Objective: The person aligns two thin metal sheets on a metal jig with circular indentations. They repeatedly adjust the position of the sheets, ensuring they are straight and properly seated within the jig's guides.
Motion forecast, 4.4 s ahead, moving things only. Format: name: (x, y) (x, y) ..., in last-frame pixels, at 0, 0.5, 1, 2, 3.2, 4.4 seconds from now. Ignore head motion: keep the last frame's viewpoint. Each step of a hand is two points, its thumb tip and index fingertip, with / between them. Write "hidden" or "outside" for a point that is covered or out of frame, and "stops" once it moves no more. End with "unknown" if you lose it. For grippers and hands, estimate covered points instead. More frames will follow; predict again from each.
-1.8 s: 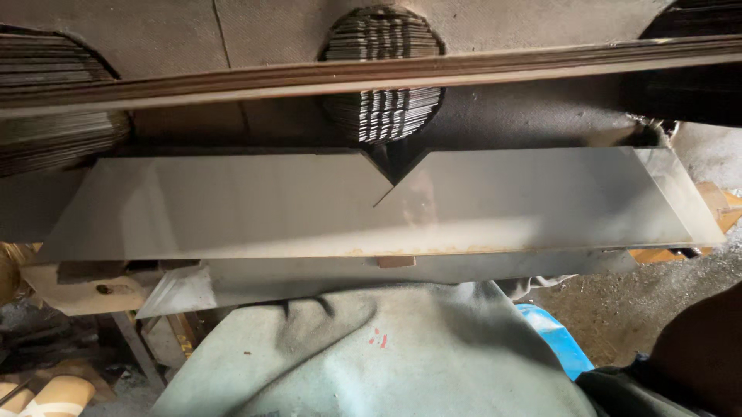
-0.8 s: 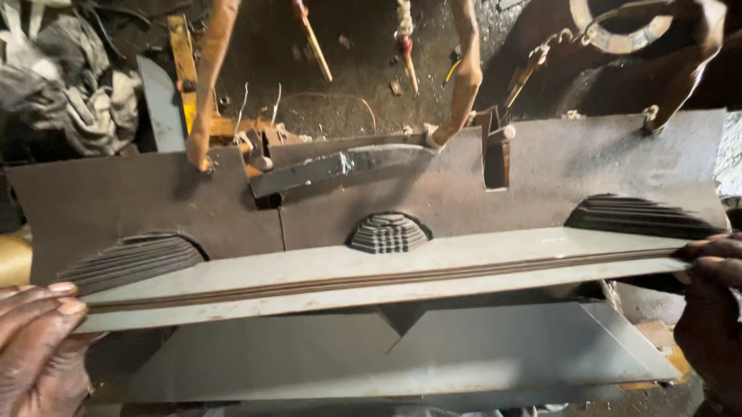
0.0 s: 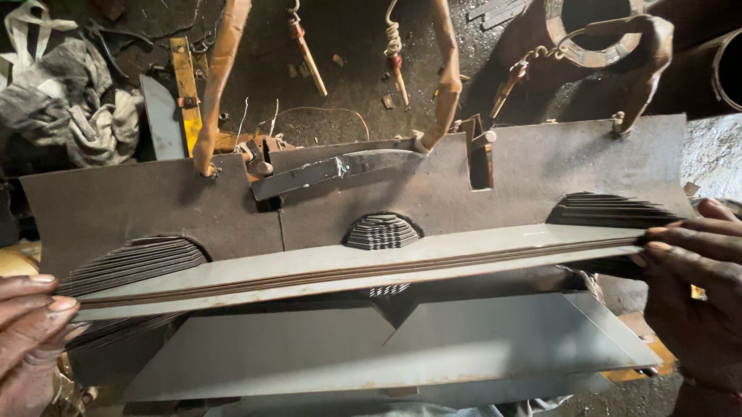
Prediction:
thin notched grey metal sheet: (371, 283) (380, 279) (379, 281) (379, 279) (365, 278) (310, 270)
left hand: (71, 314)/(75, 299) (68, 334)/(70, 308) (80, 333)/(80, 309) (63, 316)/(66, 303) (87, 308)/(72, 304) (114, 326)/(60, 309)
right hand: (642, 254)/(654, 261) (531, 266)/(540, 247) (517, 258)/(519, 254) (529, 273)/(502, 263) (474, 276)/(446, 271) (326, 291)/(309, 272)

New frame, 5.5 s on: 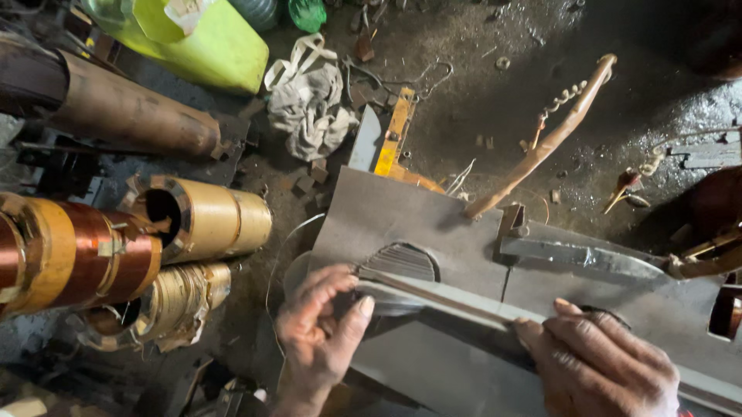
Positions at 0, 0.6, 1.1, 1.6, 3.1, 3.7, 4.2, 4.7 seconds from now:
thin notched grey metal sheet: (568, 342) (588, 355) (589, 359) (591, 359) (609, 371) (612, 373) (624, 385) (623, 382)
left hand: (366, 303)/(352, 282) (359, 296)/(348, 291) (360, 295)/(350, 293) (336, 286)/(324, 279) (460, 316)/(460, 321) (577, 366)/(598, 363) (555, 360)/(596, 359) (568, 372)/(601, 361)
right hand: (541, 340)/(527, 322) (556, 354)/(529, 327) (551, 359)/(527, 328) (528, 394)/(534, 377) outside outside outside outside

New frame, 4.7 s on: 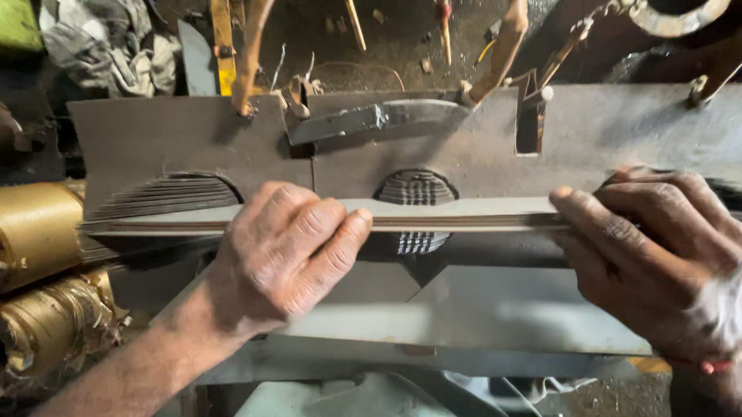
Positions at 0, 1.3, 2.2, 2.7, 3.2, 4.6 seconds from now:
thin notched grey metal sheet: (408, 227) (405, 223) (408, 217) (407, 219) (412, 210) (408, 204)
thin notched grey metal sheet: (414, 312) (414, 312) (414, 312) (414, 312) (414, 312) (415, 277)
left hand: (348, 238)/(359, 215) (207, 234)/(185, 206) (244, 249)/(215, 224) (241, 242)/(218, 228) (242, 242)/(213, 221) (384, 351)/(390, 290)
right hand: (565, 229)/(566, 197) (535, 224)/(545, 145) (517, 222)/(577, 135) (515, 215)/(564, 130) (494, 221)/(553, 117) (438, 352)/(424, 272)

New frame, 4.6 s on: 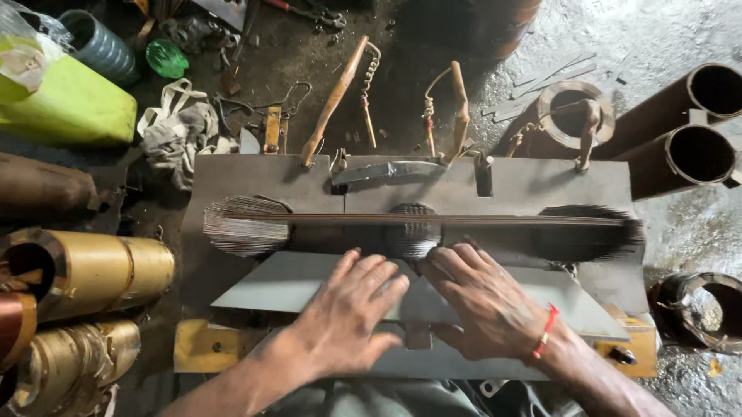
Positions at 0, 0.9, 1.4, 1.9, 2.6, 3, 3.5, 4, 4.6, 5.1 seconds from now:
thin notched grey metal sheet: (415, 297) (416, 284) (376, 229) (360, 226) (371, 240) (366, 260) (385, 254) (394, 249) (406, 249) (409, 246)
left hand: (393, 340)/(399, 279) (257, 297)/(252, 277) (236, 249)/(188, 217) (239, 251)/(201, 227) (200, 239)/(196, 220) (157, 243)/(176, 245) (190, 238)/(174, 225) (208, 226)/(165, 210) (220, 227)/(174, 213) (229, 225)/(189, 202)
right hand: (435, 337)/(423, 268) (472, 307)/(454, 269) (370, 245)/(352, 206) (331, 237)/(316, 203) (348, 246)/(327, 205) (473, 250)/(469, 235) (506, 245)/(496, 226) (485, 246)/(487, 219) (542, 256)/(511, 243) (541, 249)/(516, 239)

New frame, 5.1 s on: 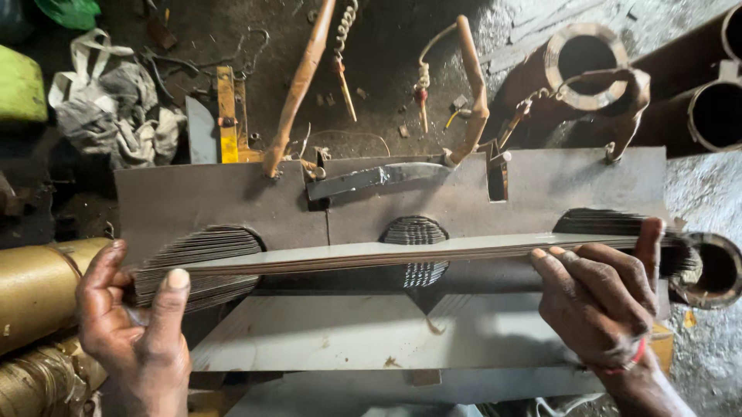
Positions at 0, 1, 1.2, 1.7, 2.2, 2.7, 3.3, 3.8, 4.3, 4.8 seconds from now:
thin notched grey metal sheet: (408, 262) (424, 242) hidden hidden hidden hidden hidden hidden hidden hidden
thin notched grey metal sheet with stains: (423, 339) (423, 339) (423, 339) (423, 339) (423, 339) (415, 329) (439, 354) (442, 367) (435, 345) (476, 312)
left hand: (178, 273)/(117, 244) (125, 350)/(59, 331) (185, 402)/(152, 380) (206, 381)/(170, 361) (219, 386)/(171, 360) outside/(152, 388) (331, 374)/(320, 342) outside/(365, 402) (327, 362)/(343, 340) (475, 331)/(521, 298)
right hand: (565, 264)/(538, 255) (502, 358)/(507, 324) (514, 313)/(507, 276) (526, 304)/(512, 273) unknown

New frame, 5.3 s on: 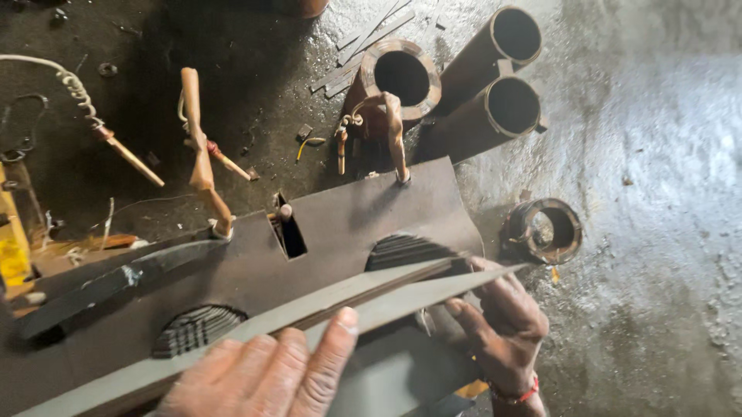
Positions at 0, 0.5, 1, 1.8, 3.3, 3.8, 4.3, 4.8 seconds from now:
thin notched grey metal sheet with stains: (249, 361) (252, 357) (266, 346) (251, 359) (206, 362) (226, 350) (232, 348) (232, 349)
left hand: (311, 371)/(334, 316) (352, 332)/(374, 291) (377, 322)/(403, 288) (373, 316)/(400, 274) outside outside/(87, 397) (102, 403)/(99, 385) (93, 416)/(91, 401)
right hand: (453, 305)/(473, 266) (458, 298)/(473, 265) (450, 303)/(467, 272) (456, 298)/(473, 261) (480, 251)/(482, 254) (485, 245)/(484, 247) (481, 261)/(482, 262) (474, 270)/(471, 268)

